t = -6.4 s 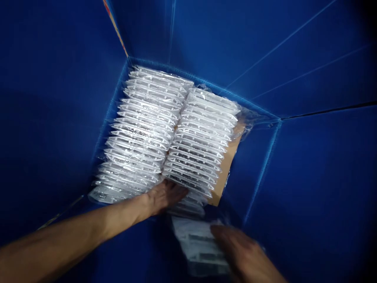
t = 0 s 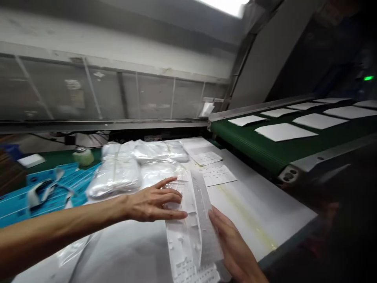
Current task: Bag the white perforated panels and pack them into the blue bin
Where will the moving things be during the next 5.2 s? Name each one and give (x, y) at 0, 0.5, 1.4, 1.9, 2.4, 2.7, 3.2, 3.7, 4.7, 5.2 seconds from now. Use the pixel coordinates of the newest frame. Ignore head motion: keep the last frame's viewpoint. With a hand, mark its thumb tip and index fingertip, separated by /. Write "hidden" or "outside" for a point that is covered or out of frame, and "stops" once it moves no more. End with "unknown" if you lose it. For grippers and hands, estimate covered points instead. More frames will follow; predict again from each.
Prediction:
white perforated panel: (206, 218) (145, 270) outside outside (196, 242) (200, 243) (191, 239) (156, 224) (232, 231) (189, 252)
white perforated panel with clips: (180, 232) outside hidden hidden hidden hidden hidden hidden hidden hidden
clear plastic bag: (158, 175) (158, 175) (158, 175) (158, 175) (158, 175) (158, 175) (165, 185) (163, 184) (188, 198) (202, 198)
left hand: (170, 211)/(185, 217) (127, 233)/(142, 231) unknown
right hand: (212, 211)/(200, 199) (155, 265)/(165, 234) outside/(147, 275) outside/(213, 268) (214, 236)/(214, 223) (215, 238)/(208, 229) (204, 238)/(197, 236) (158, 197)/(156, 196) (236, 221)/(232, 213) (212, 265)/(205, 241)

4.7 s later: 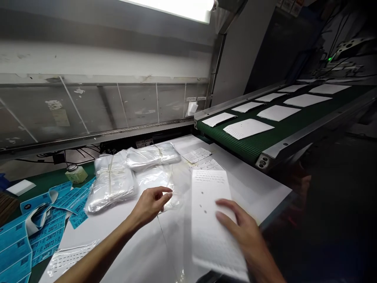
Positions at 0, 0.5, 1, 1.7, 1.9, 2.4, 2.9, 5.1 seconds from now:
white perforated panel: (214, 220) (182, 245) (170, 220) (171, 219) (169, 222) (171, 218) (150, 229) (115, 243)
clear plastic bag: (176, 200) (186, 198) (170, 196) (176, 201) (174, 200) (170, 225) (152, 229) (116, 246)
white perforated panel: (248, 128) (248, 128) (248, 128) (248, 128) (248, 128) (248, 128) (248, 128) (182, 226)
white perforated panel with clips: (219, 119) (219, 119) (219, 119) (219, 119) (219, 119) (219, 119) (219, 119) (179, 206)
left hand: (171, 193)/(173, 192) (160, 202)/(164, 195) (151, 214)/(149, 220) (161, 217)/(168, 210) (161, 227)/(167, 219) (164, 226)/(166, 217) (142, 227)/(151, 231) (155, 197)/(165, 202)
right hand: (216, 212)/(215, 205) (200, 251)/(195, 233) (179, 230)/(189, 205) (184, 227)/(185, 214) (178, 222)/(181, 206) (175, 246)/(178, 224) (170, 252)/(166, 248) (207, 223)/(211, 211)

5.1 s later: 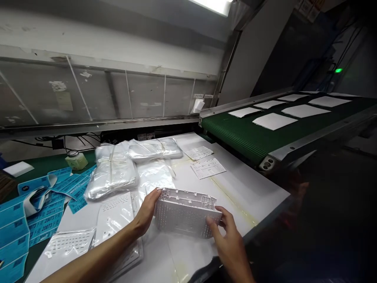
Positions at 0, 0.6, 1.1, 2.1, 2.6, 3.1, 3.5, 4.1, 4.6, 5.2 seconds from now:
white perforated panel: (187, 219) (182, 233) (218, 243) (203, 243) (187, 240) (158, 222) (157, 205) (179, 215) (182, 209) (181, 203)
clear plastic bag: (156, 178) (156, 178) (156, 179) (160, 180) (158, 184) (157, 179) (157, 176) (175, 197) (180, 196) (180, 205)
left hand: (160, 189)/(169, 194) (169, 209)/(175, 222) (169, 199)/(168, 199) (170, 195)/(170, 200) (166, 181)/(168, 182) (164, 179)/(169, 179) (167, 179)/(173, 178) (152, 184)/(145, 171) (174, 212)/(178, 198) (176, 214)/(178, 200)
right hand: (210, 217)/(214, 207) (201, 239)/(190, 216) (231, 237)/(227, 232) (211, 228)/(204, 228) (195, 226)/(189, 218) (166, 206)/(165, 202) (162, 188)/(165, 182) (189, 216)/(189, 211) (198, 225)/(202, 198) (178, 228)/(181, 214)

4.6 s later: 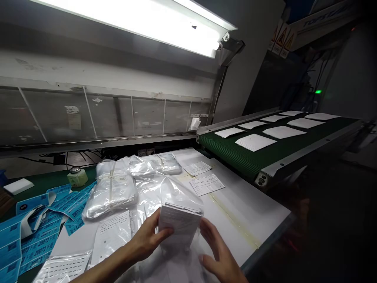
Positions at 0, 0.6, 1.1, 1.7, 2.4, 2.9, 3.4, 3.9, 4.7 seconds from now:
white perforated panel: (179, 226) (178, 220) (166, 245) (100, 251) hidden hidden hidden (106, 264) (106, 264)
clear plastic bag: (178, 212) (178, 222) (167, 246) (102, 253) hidden hidden hidden (107, 266) (107, 266)
white perforated panel: (255, 141) (255, 141) (255, 141) (255, 141) (243, 140) (248, 141) (262, 125) (182, 231) (170, 255)
white perforated panel with clips: (229, 132) (229, 132) (229, 132) (229, 132) (229, 132) (224, 133) (204, 149) (162, 237) hidden
left hand: (172, 229)/(175, 214) (174, 231)/(176, 216) (165, 236)/(168, 240) (96, 249)/(94, 232) (194, 165)/(196, 164) (224, 137)/(220, 136) (190, 134)/(191, 143) (165, 189)/(171, 202) (164, 216)/(167, 217)
right hand: (195, 243)/(199, 214) (176, 248)/(179, 233) (174, 270)/(172, 265) (117, 247)/(122, 228) (235, 145)/(239, 138) (237, 141)/(243, 136) (265, 127)/(267, 121) outside/(191, 263) (191, 277)/(191, 234)

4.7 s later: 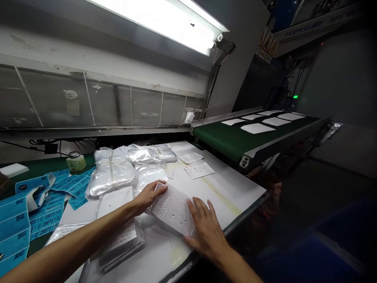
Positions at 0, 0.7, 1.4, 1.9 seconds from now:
white perforated panel: (174, 209) (178, 204) (197, 203) (202, 202)
left hand: (168, 185)/(170, 188) (167, 178)/(173, 186) (163, 177)/(165, 181) (168, 194)/(165, 193)
right hand: (189, 232)/(189, 199) (188, 229)/(185, 199) (203, 210)/(200, 203) (206, 205)/(203, 205)

